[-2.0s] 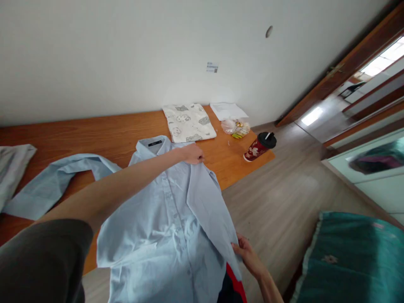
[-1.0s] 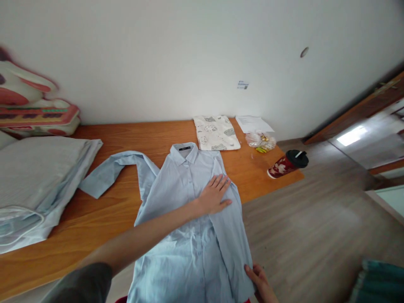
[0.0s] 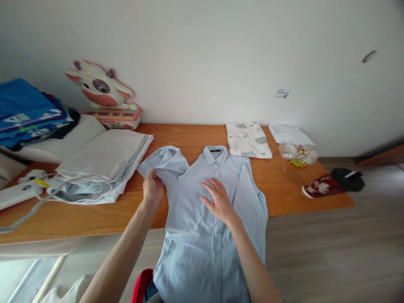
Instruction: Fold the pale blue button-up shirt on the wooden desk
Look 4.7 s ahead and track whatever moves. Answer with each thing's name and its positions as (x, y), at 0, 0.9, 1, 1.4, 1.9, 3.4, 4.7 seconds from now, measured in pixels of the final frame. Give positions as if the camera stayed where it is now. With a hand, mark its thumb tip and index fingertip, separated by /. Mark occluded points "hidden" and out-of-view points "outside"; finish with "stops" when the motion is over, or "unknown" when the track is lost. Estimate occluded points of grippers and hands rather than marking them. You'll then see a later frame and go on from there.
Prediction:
pale blue button-up shirt: (213, 223) (212, 231) (213, 234) (207, 234) (202, 231) (210, 222) (211, 219)
left hand: (160, 168)/(164, 173) (133, 147)/(142, 150) (130, 147)/(136, 149) (128, 150)/(134, 143) (132, 164)/(134, 160) (164, 161)/(164, 162) (190, 159)/(192, 152)
right hand: (202, 199)/(201, 186) (201, 202)/(201, 186) (201, 202)/(202, 183) (200, 202)/(201, 184) (184, 175)/(187, 161) (188, 177)/(188, 167) (195, 166)/(198, 155)

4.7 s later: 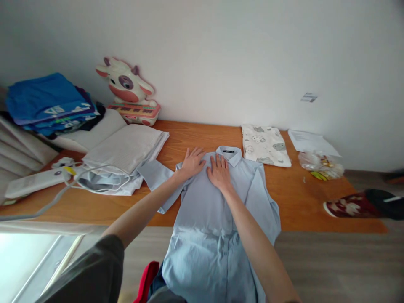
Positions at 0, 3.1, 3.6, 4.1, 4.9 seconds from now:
pale blue button-up shirt: (221, 225) (227, 234) (227, 233) (227, 235) (226, 239)
left hand: (204, 161)/(206, 154) (188, 250)/(189, 237) (186, 244)/(190, 239) (182, 246)/(188, 243) (185, 203)/(184, 196)

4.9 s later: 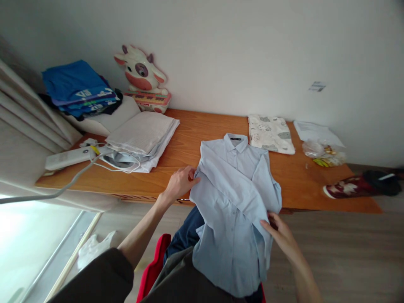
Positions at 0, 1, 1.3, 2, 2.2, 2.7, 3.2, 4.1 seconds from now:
left hand: (197, 178)/(196, 173) (192, 170)/(199, 162) (193, 169)/(203, 162) (214, 160)/(211, 147) (214, 160)/(211, 148) (217, 158)/(213, 145) (221, 167)/(219, 153) (169, 192)/(174, 195)
right hand: (263, 220)/(263, 218) (283, 210)/(281, 200) (283, 215)/(279, 206) (280, 214)/(277, 210) (278, 219)/(274, 213) (280, 220)/(277, 212) (278, 224)/(280, 218) (289, 226)/(293, 225)

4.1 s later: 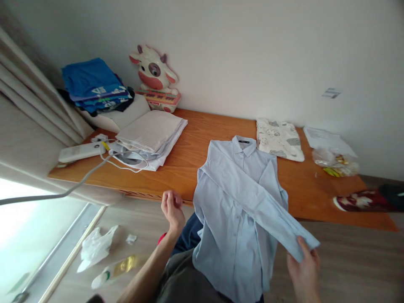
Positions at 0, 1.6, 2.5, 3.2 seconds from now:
left hand: (176, 192)/(180, 196) (217, 256)/(214, 248) (191, 183)/(185, 196) unknown
right hand: (297, 237)/(301, 236) (294, 229)/(297, 225) (270, 200)/(270, 198) (254, 251)/(242, 234)

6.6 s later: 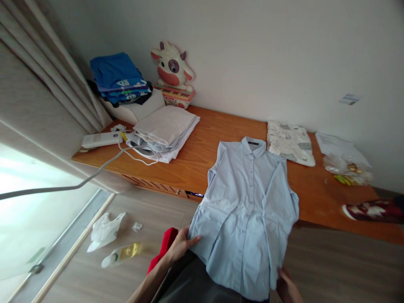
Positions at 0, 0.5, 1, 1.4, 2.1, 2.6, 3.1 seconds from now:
pale blue button-up shirt: (246, 212) (247, 216) (247, 215) (248, 216) (251, 216) stops
left hand: (201, 237)/(201, 230) (199, 238)/(193, 236) (199, 242)/(196, 236) (206, 261)/(206, 257) (217, 280)/(220, 269) (228, 300)/(235, 278) unknown

